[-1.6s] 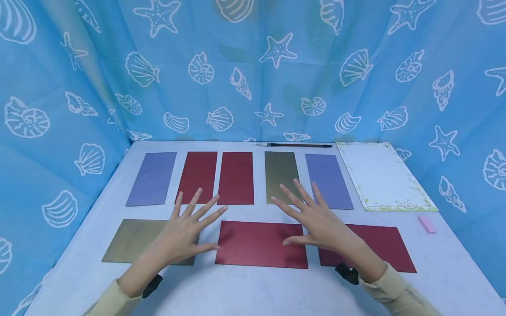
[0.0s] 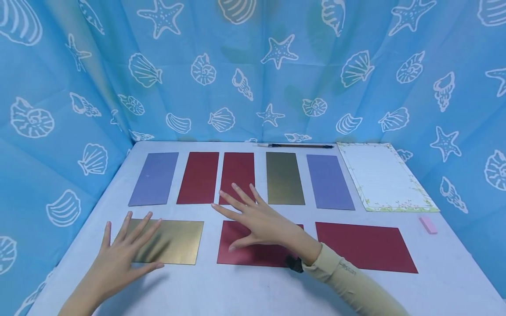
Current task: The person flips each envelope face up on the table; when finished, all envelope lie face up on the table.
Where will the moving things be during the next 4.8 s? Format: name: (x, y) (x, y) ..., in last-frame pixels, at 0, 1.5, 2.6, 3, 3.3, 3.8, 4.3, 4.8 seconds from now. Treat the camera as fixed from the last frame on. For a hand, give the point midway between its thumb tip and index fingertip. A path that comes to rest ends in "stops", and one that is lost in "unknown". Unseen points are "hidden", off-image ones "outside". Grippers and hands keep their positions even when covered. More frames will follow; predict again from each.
gold envelope: (156, 241) (156, 241) (157, 242) (156, 241) (154, 240) (148, 236) (140, 237) (141, 238)
left hand: (172, 240) (132, 243) (131, 247) (127, 241) (126, 239) (117, 232) (106, 228) (100, 230)
right hand: (227, 224) (190, 244) (197, 252) (196, 249) (197, 248) (192, 243) (188, 236) (188, 229)

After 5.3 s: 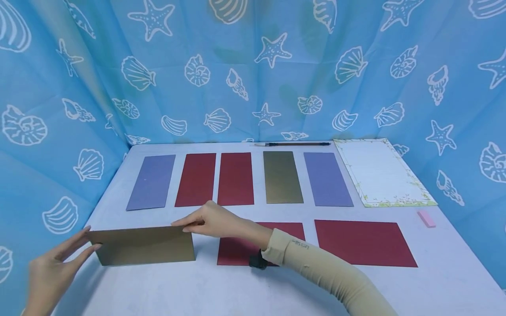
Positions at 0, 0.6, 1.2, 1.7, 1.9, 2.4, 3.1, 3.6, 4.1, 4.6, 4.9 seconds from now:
gold envelope: (143, 246) (148, 248) (153, 251) (155, 254) (155, 254) (155, 255) (155, 254) (154, 248) stops
left hand: (104, 233) (113, 234) (124, 236) (132, 239) (132, 239) (130, 244) (134, 267) (133, 261) (132, 261) (142, 256) (154, 255)
right hand: (186, 227) (189, 225) (194, 228) (197, 232) (197, 232) (198, 238) (202, 254) (199, 248) (200, 248) (206, 246) (214, 243)

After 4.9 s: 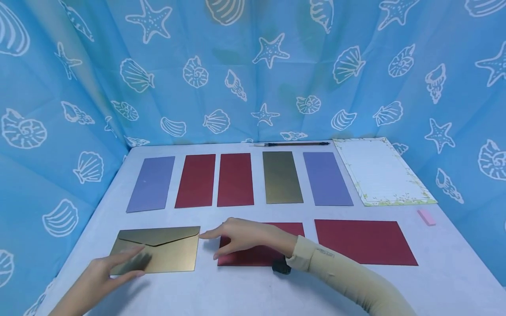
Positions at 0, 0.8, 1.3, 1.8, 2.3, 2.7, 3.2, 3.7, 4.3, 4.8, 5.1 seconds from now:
left hand: (154, 257) (186, 249) (205, 252) (222, 254) (235, 255) (232, 250) (232, 249) (232, 248) (230, 246) (225, 242) (222, 236)
right hand: (214, 244) (236, 234) (256, 228) (280, 227) (296, 235) (302, 242) (302, 246) (302, 247) (304, 247) (308, 241) (308, 235)

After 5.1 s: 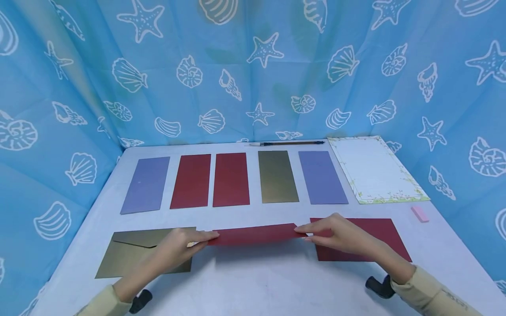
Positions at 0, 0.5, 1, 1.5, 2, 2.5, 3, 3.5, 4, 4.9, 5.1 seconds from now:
red envelope: (257, 235) (256, 229) (253, 230) (254, 232) (254, 232) (254, 233) (256, 240) (256, 242) (256, 245) stops
left hand: (218, 236) (216, 228) (216, 220) (218, 218) (220, 216) (222, 216) (224, 224) (224, 226) (224, 228) (224, 253) (225, 252)
right hand: (304, 234) (302, 225) (301, 219) (298, 214) (296, 213) (292, 214) (291, 222) (291, 224) (291, 224) (293, 240) (294, 239)

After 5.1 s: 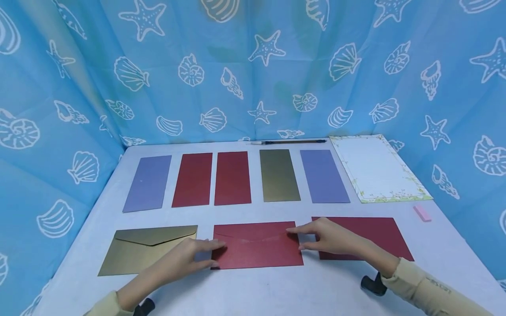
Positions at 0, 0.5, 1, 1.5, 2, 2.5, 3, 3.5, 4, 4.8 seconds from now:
left hand: (227, 251) (239, 250) (260, 252) (282, 255) (301, 255) (315, 257) (326, 259) (328, 251) (330, 245) (329, 242)
right hand: (296, 238) (306, 235) (320, 234) (335, 236) (352, 237) (364, 238) (375, 239) (384, 241) (388, 242) (390, 242)

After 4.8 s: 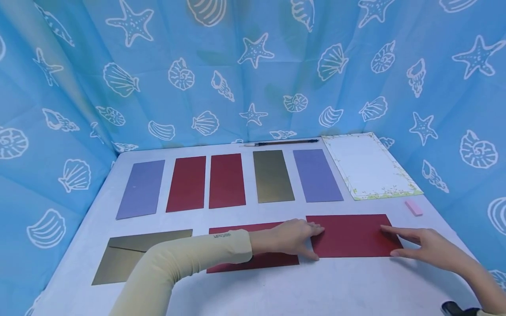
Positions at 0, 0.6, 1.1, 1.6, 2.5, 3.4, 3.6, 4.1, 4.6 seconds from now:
red envelope: (353, 235) (357, 235) (360, 232) (363, 227) (356, 229) (349, 227) (349, 230) (349, 234) (349, 236)
left hand: (323, 240) (326, 238) (326, 241) (323, 231) (319, 219) (312, 215) (312, 218) stops
right hand: (383, 238) (392, 237) (400, 230) (402, 222) (399, 210) (382, 222) (379, 226) (378, 232) (379, 233)

